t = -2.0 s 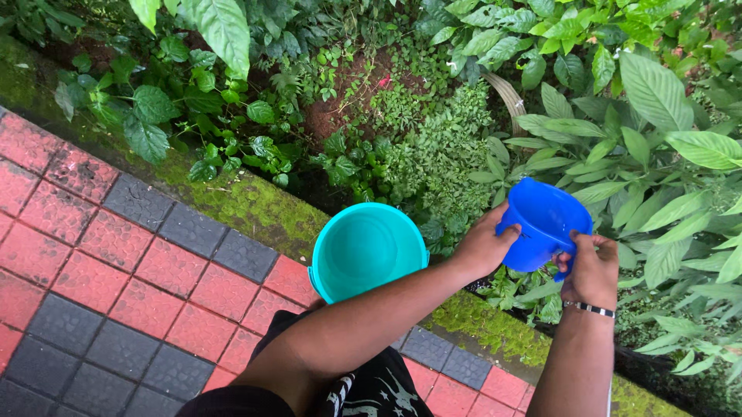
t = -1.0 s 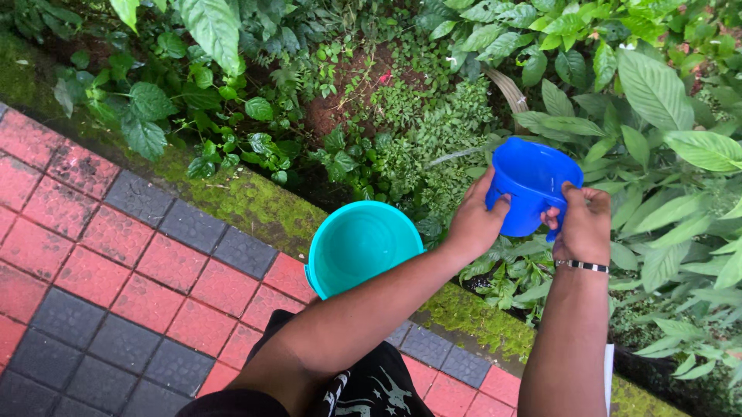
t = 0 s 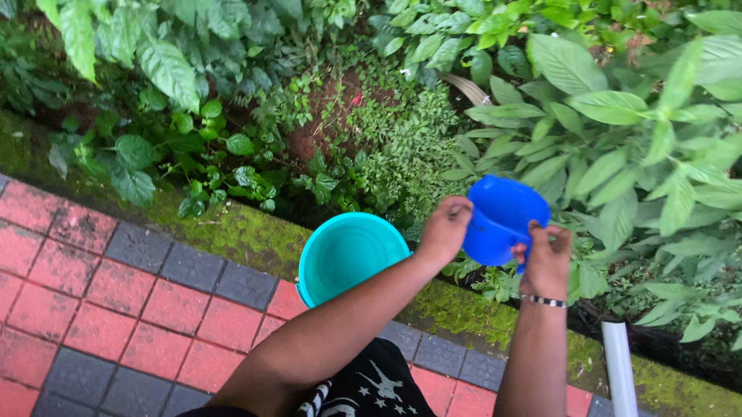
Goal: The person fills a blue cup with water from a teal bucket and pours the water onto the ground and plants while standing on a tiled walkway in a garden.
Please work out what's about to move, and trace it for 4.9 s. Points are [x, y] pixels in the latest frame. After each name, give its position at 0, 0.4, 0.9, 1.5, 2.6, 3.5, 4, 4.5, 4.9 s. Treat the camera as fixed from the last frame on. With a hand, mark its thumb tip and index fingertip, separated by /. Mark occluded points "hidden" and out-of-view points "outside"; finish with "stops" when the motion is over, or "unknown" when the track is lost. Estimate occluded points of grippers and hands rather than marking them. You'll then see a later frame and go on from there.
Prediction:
blue plastic cup: [504, 221] [492, 231] [492, 236] [512, 247] [523, 262] [514, 254] [517, 256] [514, 250] [505, 244]
left hand: [472, 208]/[470, 200] [460, 212]/[455, 206] [466, 211]/[458, 206] [486, 220]/[478, 217] [494, 237]/[487, 233] [484, 232]/[473, 223] [487, 232]/[480, 228] [483, 227]/[476, 223] [474, 221]/[470, 219]
right hand: [535, 223]/[547, 228] [519, 233]/[533, 238] [514, 236]/[526, 238] [540, 246]/[549, 248] [555, 260]/[563, 264] [544, 251]/[551, 254] [548, 253]/[554, 256] [545, 247]/[553, 250] [536, 240]/[543, 242]

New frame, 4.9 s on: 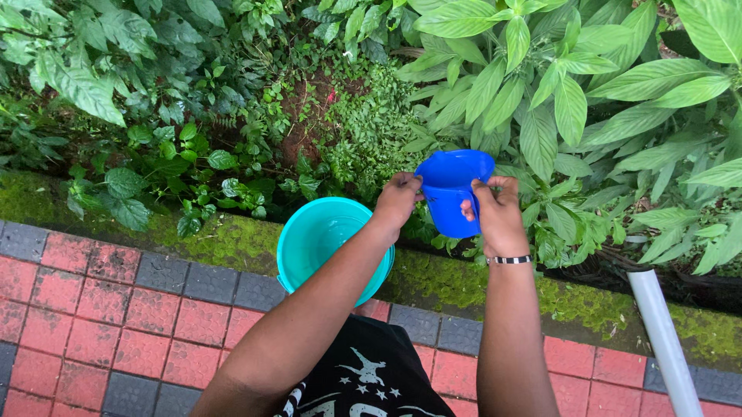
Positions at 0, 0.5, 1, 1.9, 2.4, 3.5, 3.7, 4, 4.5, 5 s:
blue plastic cup: [453, 193] [440, 173] [427, 162] [472, 182] [498, 211] [429, 137] [439, 153] [450, 174] [454, 119] [461, 154]
left hand: [419, 177]/[421, 178] [401, 160]/[406, 158] [384, 154]/[392, 152] [429, 173]/[438, 166] [462, 205]/[464, 188] [397, 150]/[397, 126] [407, 163]/[408, 145] [423, 180]/[425, 164] [427, 153]/[427, 133] [434, 176]/[435, 161]
right hand: [475, 181]/[487, 182] [460, 158]/[472, 159] [446, 145]/[457, 147] [500, 169]/[515, 171] [529, 207]/[544, 209] [448, 119]/[466, 119] [457, 135]/[474, 136] [466, 152]/[482, 152] [484, 96]/[498, 99] [486, 123]/[498, 128]

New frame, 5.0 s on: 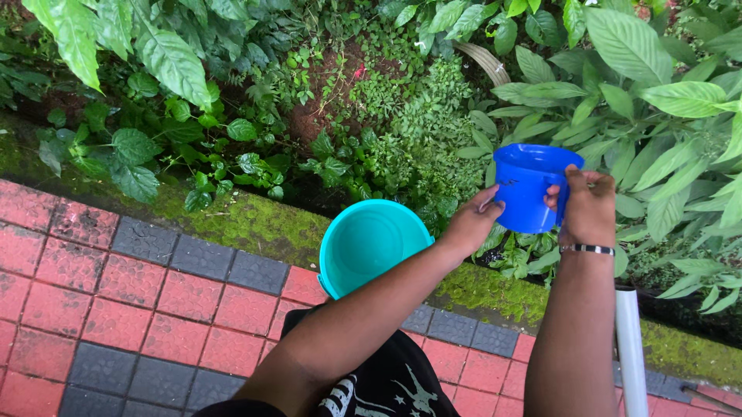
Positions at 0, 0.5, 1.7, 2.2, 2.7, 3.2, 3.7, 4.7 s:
blue plastic cup: [534, 188] [532, 157] [546, 191] [533, 218] [545, 216] [538, 227] [532, 235] [461, 173]
left hand: [503, 204]/[498, 185] [497, 188]/[494, 168] [495, 208]/[496, 195] [497, 211]/[497, 202] [495, 218]/[494, 206] [500, 218]/[501, 210] [496, 214]/[493, 200] [424, 178]/[422, 159]
right hand: [573, 166]/[582, 172] [575, 139]/[581, 146] [595, 174]/[596, 184] [576, 209]/[579, 213] [595, 202]/[593, 211] [583, 219]/[587, 224] [573, 213]/[578, 220] [474, 141]/[489, 146]

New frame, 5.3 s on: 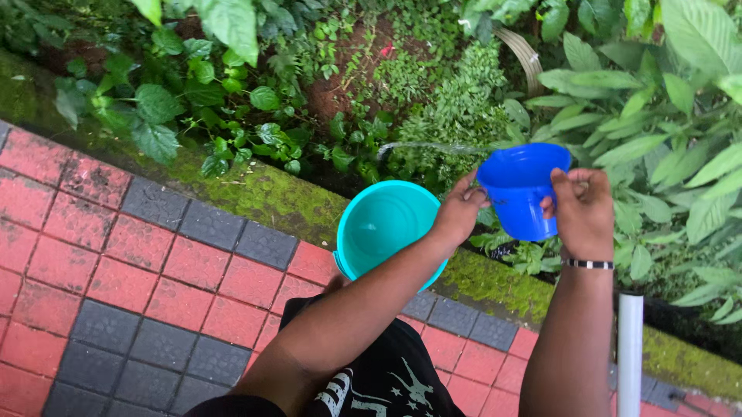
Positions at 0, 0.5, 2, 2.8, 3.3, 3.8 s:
blue plastic cup: [524, 191] [440, 246] [373, 260] [418, 294] [478, 301] [565, 279]
left hand: [481, 191]/[477, 171] [410, 242]/[411, 234] [390, 285]/[383, 275] [407, 283]/[402, 273] [464, 281]/[463, 268] [538, 243]/[539, 234]
right hand: [555, 173]/[567, 177] [454, 258]/[465, 258] [384, 264]/[393, 257] [432, 313]/[439, 314] [492, 320]/[500, 320] [597, 297]/[614, 291]

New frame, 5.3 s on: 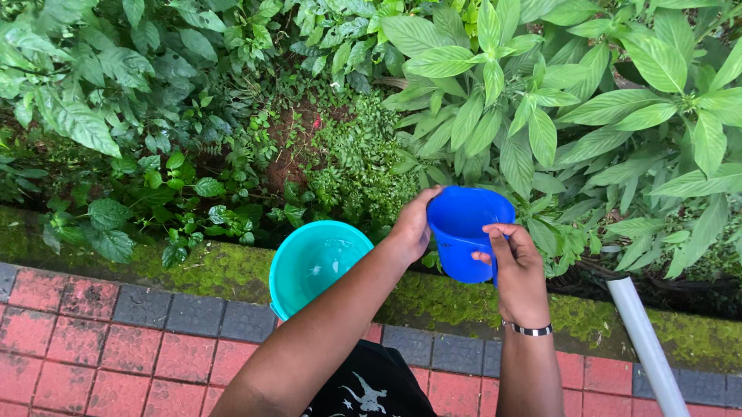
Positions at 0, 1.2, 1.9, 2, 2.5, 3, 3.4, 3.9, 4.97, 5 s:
blue plastic cup: [468, 233] [463, 223] [455, 221] [455, 220] [456, 218] [459, 222] [456, 219] [454, 228] [428, 226] [429, 226]
left hand: [435, 188]/[450, 192] [426, 181]/[440, 183] [424, 181]/[435, 185] [424, 181]/[435, 184] [418, 178]/[432, 179] [419, 179]/[436, 183] [418, 180]/[432, 181] [423, 177]/[437, 185] [396, 175]/[418, 181] [396, 175]/[417, 181]
right hand: [496, 231]/[488, 230] [490, 214]/[482, 215] [474, 213]/[472, 212] [473, 212]/[470, 212] [475, 210]/[472, 210] [481, 214]/[476, 215] [479, 210]/[474, 212] [478, 218]/[473, 219] [443, 218]/[441, 216] [442, 217]/[440, 215]

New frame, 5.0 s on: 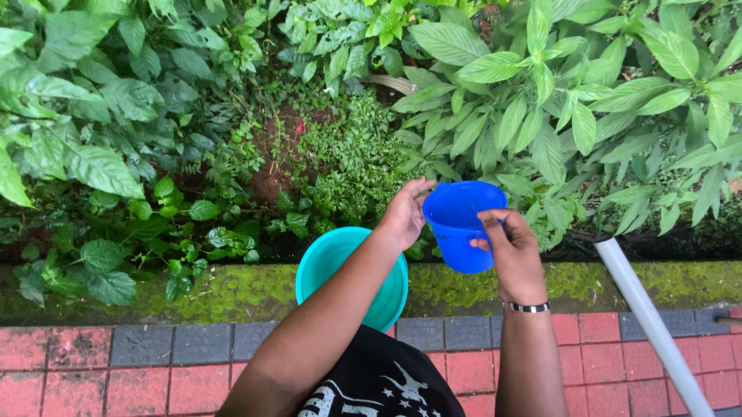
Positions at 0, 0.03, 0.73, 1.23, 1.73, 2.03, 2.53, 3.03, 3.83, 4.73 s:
blue plastic cup: [464, 226] [465, 225] [465, 226] [466, 221] [454, 197] [431, 188] [419, 177] [460, 198] [438, 181] [387, 167]
left hand: [421, 179]/[439, 182] [420, 179]/[438, 182] [421, 178]/[438, 182] [423, 184]/[441, 186] [407, 176]/[426, 179] [383, 172]/[403, 173] [373, 167]/[389, 165] [419, 183]/[427, 180] [400, 174]/[405, 172] [348, 169]/[358, 166]
right hand: [487, 218]/[482, 216] [485, 217]/[481, 215] [482, 217]/[481, 215] [484, 212]/[483, 209] [467, 184]/[468, 182] [443, 174]/[442, 169] [429, 160]/[427, 157] [482, 183]/[478, 179] [455, 163]/[451, 160] [392, 149]/[388, 148]

